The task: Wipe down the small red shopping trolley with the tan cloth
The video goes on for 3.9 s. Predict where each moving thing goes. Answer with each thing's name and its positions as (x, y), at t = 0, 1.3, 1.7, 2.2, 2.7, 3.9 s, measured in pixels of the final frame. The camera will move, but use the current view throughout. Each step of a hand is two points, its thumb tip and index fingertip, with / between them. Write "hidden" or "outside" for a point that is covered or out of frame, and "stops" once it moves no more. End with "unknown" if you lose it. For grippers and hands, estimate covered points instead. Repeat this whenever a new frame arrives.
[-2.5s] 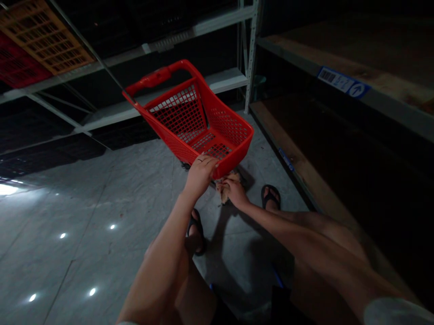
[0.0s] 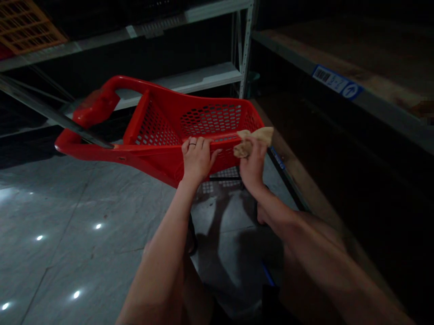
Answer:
tan cloth: (254, 141) (264, 134) (183, 146) (253, 128) (261, 123) hidden
left hand: (218, 146)/(213, 142) (167, 146)/(172, 142) (167, 146)/(172, 145) (170, 147)/(173, 145) (166, 150)/(169, 148) (183, 156)/(185, 149)
right hand: (246, 156)/(243, 137) (260, 140)/(269, 132) (189, 164)/(175, 157) (245, 142)/(247, 132) (255, 135)/(257, 126) unknown

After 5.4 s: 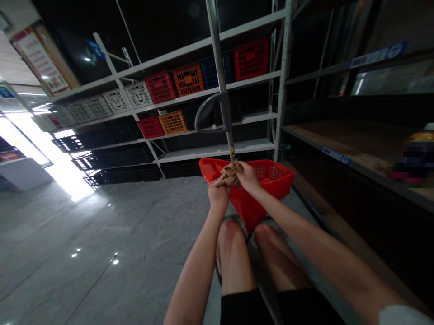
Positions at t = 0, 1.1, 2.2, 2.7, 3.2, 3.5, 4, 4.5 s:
small red shopping trolley: (252, 185) (252, 184) (252, 184) (248, 178) (244, 182) (246, 184) (243, 187) (248, 187)
tan cloth: (229, 175) (245, 196) (275, 190) (259, 192) (268, 179) (274, 170) (266, 178) (280, 176)
left hand: (226, 184)/(227, 186) (230, 186)/(230, 194) (235, 185)/(237, 195) (245, 182)/(246, 190) (238, 175)/(242, 174) (247, 177)/(249, 173) (233, 179)/(228, 186) (238, 178)/(232, 186)
right hand: (235, 169)/(231, 166) (252, 198)/(245, 188) (267, 199)/(263, 192) (252, 200)/(251, 190) unknown

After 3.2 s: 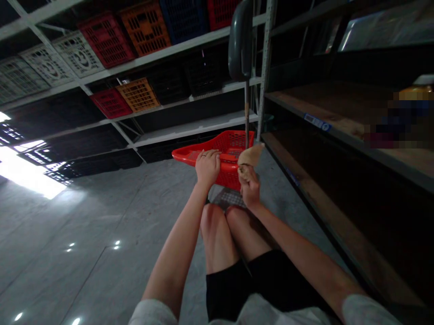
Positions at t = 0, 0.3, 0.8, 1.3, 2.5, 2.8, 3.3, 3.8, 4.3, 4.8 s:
tan cloth: (250, 154) (256, 145) (247, 155) (262, 150) (252, 136) (261, 136) (272, 137) (270, 146) (265, 136) (259, 137)
left hand: (217, 154)/(222, 152) (227, 155)/(229, 150) (211, 159)/(208, 167) (217, 158)/(212, 167) (233, 153)/(230, 159) (229, 158)/(230, 158) (232, 163)/(231, 166) (236, 157)/(235, 160) (219, 160)/(216, 167) (224, 161)/(221, 168)

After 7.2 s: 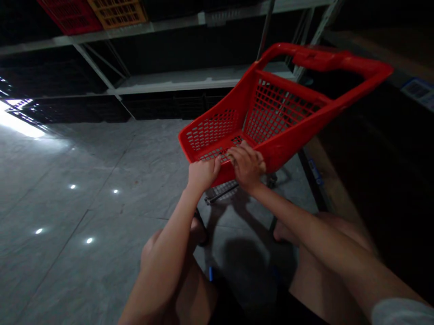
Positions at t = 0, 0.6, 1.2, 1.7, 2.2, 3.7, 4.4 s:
small red shopping trolley: (248, 131) (253, 134) (255, 129) (251, 126) (248, 129) (253, 124) (251, 123)
tan cloth: (234, 156) (295, 128) (274, 143) (251, 161) (300, 127) (251, 165) (238, 179)
left hand: (218, 158)/(212, 167) (225, 161)/(218, 167) (218, 159)/(213, 168) (214, 157)/(210, 166) (219, 160)/(215, 168) (233, 160)/(223, 168) (230, 157)/(221, 167)
right hand: (235, 159)/(228, 150) (308, 135)/(301, 130) (272, 148)/(277, 140) (240, 165)/(241, 158) (303, 123)/(303, 118) (239, 177)/(237, 173) (234, 188)/(229, 183)

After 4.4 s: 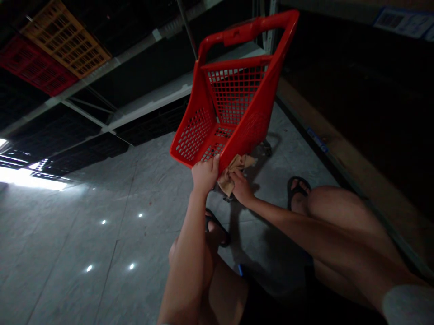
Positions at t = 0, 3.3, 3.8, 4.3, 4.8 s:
small red shopping trolley: (225, 117) (211, 123) stops
tan cloth: (234, 173) (256, 153) (257, 152) (258, 154) (253, 159)
left hand: (217, 156)/(214, 167) (217, 149)/(213, 161) (225, 150)/(221, 161) (226, 153)/(220, 161) (232, 150)/(227, 161)
right hand: (233, 183)/(227, 180) (253, 155)/(259, 147) (255, 153)/(256, 144) (253, 155)/(261, 144) (249, 168)/(248, 159)

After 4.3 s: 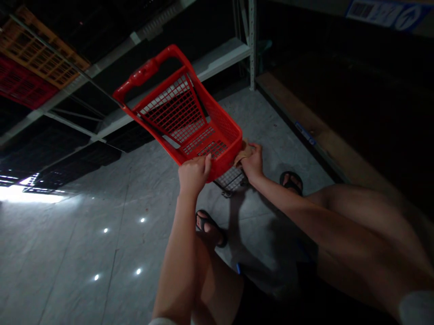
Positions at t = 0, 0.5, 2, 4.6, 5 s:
small red shopping trolley: (189, 128) (189, 128) (179, 132) (202, 130) (203, 127)
tan cloth: (244, 154) (239, 160) (224, 185) (165, 144) (183, 135)
left hand: (209, 157)/(206, 165) (216, 154)/(213, 165) (207, 148)/(214, 147) (175, 156)/(175, 144) (193, 143)/(199, 134)
right hand: (240, 156)/(247, 144) (236, 169)/(235, 160) (227, 187)/(219, 180) (220, 138)/(217, 143) (265, 109)/(257, 120)

